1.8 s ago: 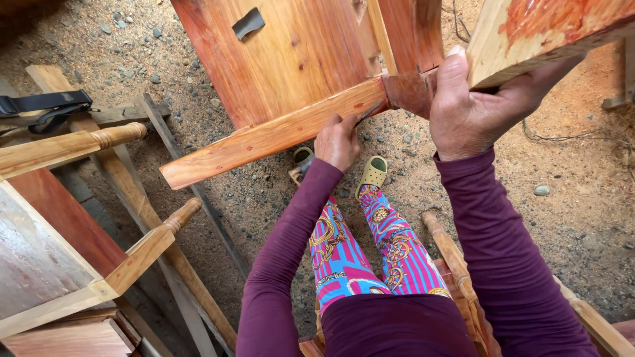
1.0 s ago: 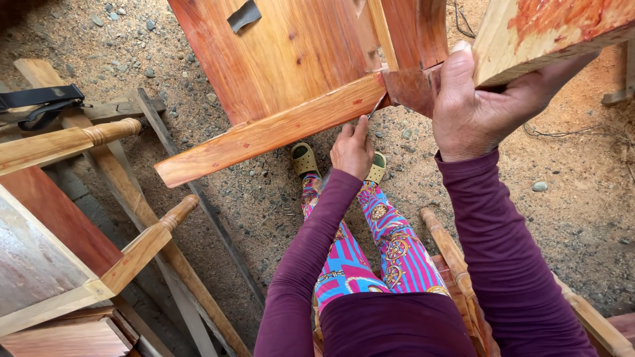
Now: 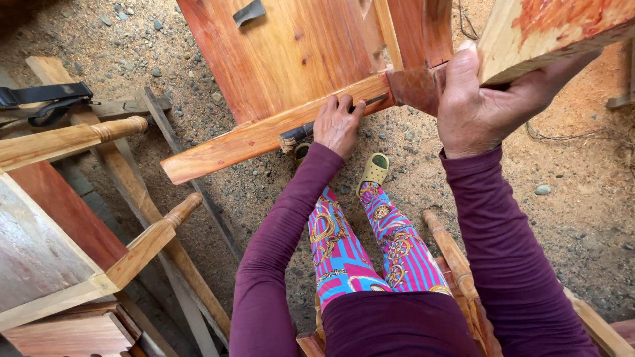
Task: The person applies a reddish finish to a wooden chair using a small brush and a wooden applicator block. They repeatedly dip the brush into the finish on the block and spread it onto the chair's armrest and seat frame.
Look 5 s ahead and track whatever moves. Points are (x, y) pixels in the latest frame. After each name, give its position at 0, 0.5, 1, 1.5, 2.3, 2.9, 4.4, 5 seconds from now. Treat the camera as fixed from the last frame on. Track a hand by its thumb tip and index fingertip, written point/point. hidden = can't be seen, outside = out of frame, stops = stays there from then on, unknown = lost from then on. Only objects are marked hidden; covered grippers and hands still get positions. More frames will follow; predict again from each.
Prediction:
black-handled chisel-like applicator tool: (322, 124) (325, 135) (325, 144) (321, 134) (321, 129) (274, 216) outside outside
wooden palette block with red paste: (556, 26) (561, 19) (561, 17) (556, 20) (562, 15) outside (603, 228) (612, 250)
left hand: (350, 121)/(362, 102) (354, 125)/(364, 106) (355, 142)/(363, 116) (359, 121)/(364, 109) (354, 124)/(360, 105) (309, 194)/(309, 181) outside/(537, 344) outside
right hand: (472, 74)/(590, 50) (477, 72)/(591, 50) (471, 68)/(590, 43) (470, 66)/(589, 44) (473, 65)/(582, 43) (508, 75)/(537, 55) (520, 278)/(571, 259) (524, 287)/(600, 283)

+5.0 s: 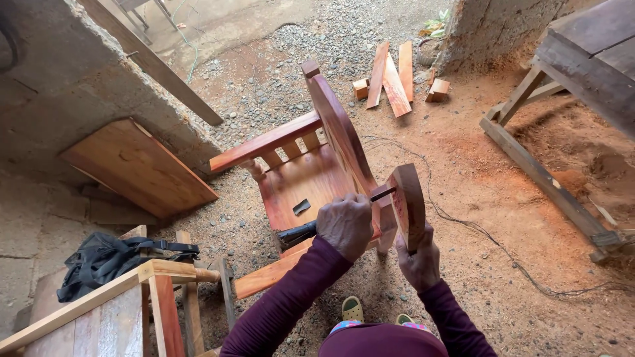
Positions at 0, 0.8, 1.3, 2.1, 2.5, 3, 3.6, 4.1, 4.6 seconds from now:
black-handled chisel-like applicator tool: (319, 224) (315, 212) (308, 207) (319, 240) (336, 244) (345, 238) stops
wooden palette block with red paste: (407, 205) (398, 212) (392, 211) (459, 167) (427, 148) stops
left hand: (359, 211)/(356, 211) (352, 202)/(349, 199) (349, 201)/(343, 200) (353, 233)/(362, 224) (366, 234)/(374, 222) (370, 231)/(379, 222) (371, 231)/(381, 221) (372, 235)/(381, 222) (374, 230)/(384, 220)
right hand: (399, 237)/(416, 222) (385, 249)/(398, 235) (381, 246)/(396, 235) (427, 202)/(441, 189) (408, 181)/(419, 164) (405, 181)/(417, 166) (404, 181)/(417, 166) (407, 179)/(419, 164) (408, 178)/(422, 161)

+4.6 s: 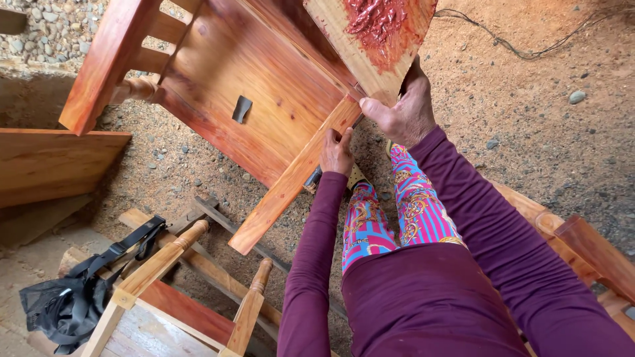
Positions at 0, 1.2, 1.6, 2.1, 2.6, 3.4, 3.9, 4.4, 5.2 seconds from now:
black-handled chisel-like applicator tool: (317, 173) (346, 148) (323, 176) (315, 161) (311, 153) (349, 144) (343, 150) (329, 163) (354, 136)
left hand: (345, 147)/(351, 129) (351, 146)/(353, 133) (355, 150)/(355, 132) (343, 148)/(350, 128) (340, 142)/(348, 125) (356, 141)/(356, 131) (360, 137)/(358, 133) (354, 142)/(351, 134) (356, 151)/(351, 131)

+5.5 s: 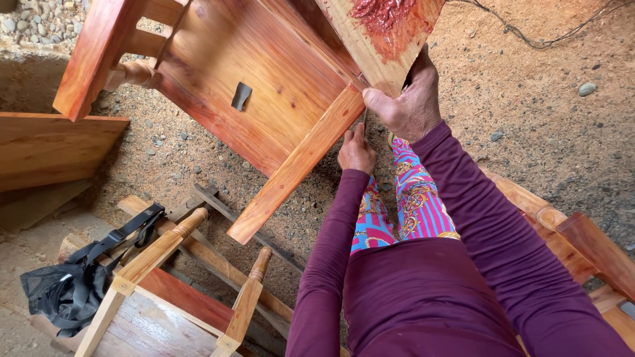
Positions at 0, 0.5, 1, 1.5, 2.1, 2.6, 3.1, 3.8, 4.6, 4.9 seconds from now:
black-handled chisel-like applicator tool: (362, 125) (351, 145) (327, 156) (333, 147) (321, 146) stops
wooden palette block with red paste: (385, 25) (394, 26) (389, 22) (384, 19) (376, 12) (378, 4) (377, 9) (373, 8) stops
left hand: (365, 141)/(360, 123) (364, 147)/(359, 123) (358, 126)/(354, 118) (365, 118)/(359, 117) (357, 117)/(352, 111) (357, 115)/(348, 109) stops

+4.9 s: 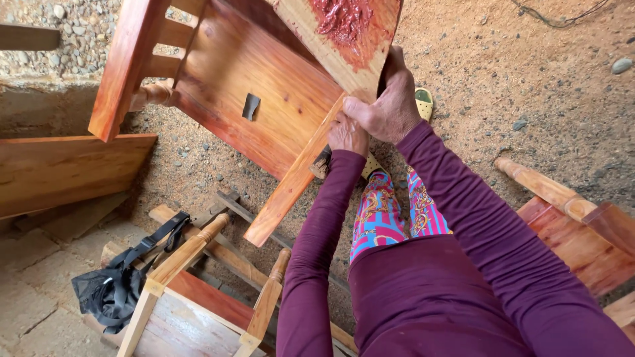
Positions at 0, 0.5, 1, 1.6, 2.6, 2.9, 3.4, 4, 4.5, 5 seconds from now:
black-handled chisel-like applicator tool: (324, 156) (325, 158) (319, 160) (319, 150) (315, 157) (312, 149) (313, 147) (309, 148) stops
left hand: (358, 125)/(348, 118) (355, 126)/(351, 121) (350, 128)/(348, 126) (351, 123)/(345, 121) (347, 128)/(342, 123) (344, 118)/(339, 116) stops

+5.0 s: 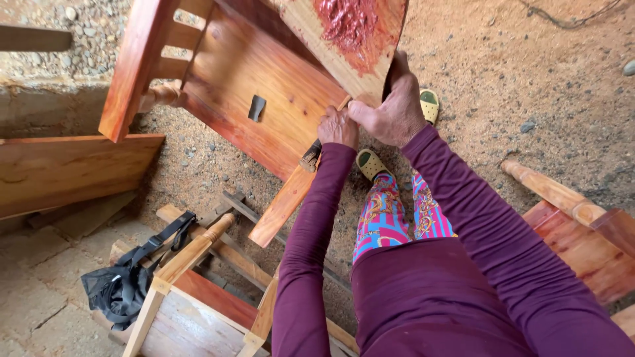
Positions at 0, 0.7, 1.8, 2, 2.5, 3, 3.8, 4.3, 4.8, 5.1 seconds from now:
black-handled chisel-like applicator tool: (316, 150) (311, 145) (308, 145) (309, 143) (308, 142) (308, 146) (310, 144) (308, 144) (307, 162) (308, 159)
left hand: (350, 115)/(345, 114) (353, 117)/(343, 110) (350, 117)/(342, 111) (351, 118)/(344, 106) (346, 116)/(343, 110) (344, 115)/(341, 110) (345, 115)/(341, 110) (344, 117)/(338, 110) (344, 131)/(337, 131) (341, 133)/(339, 129)

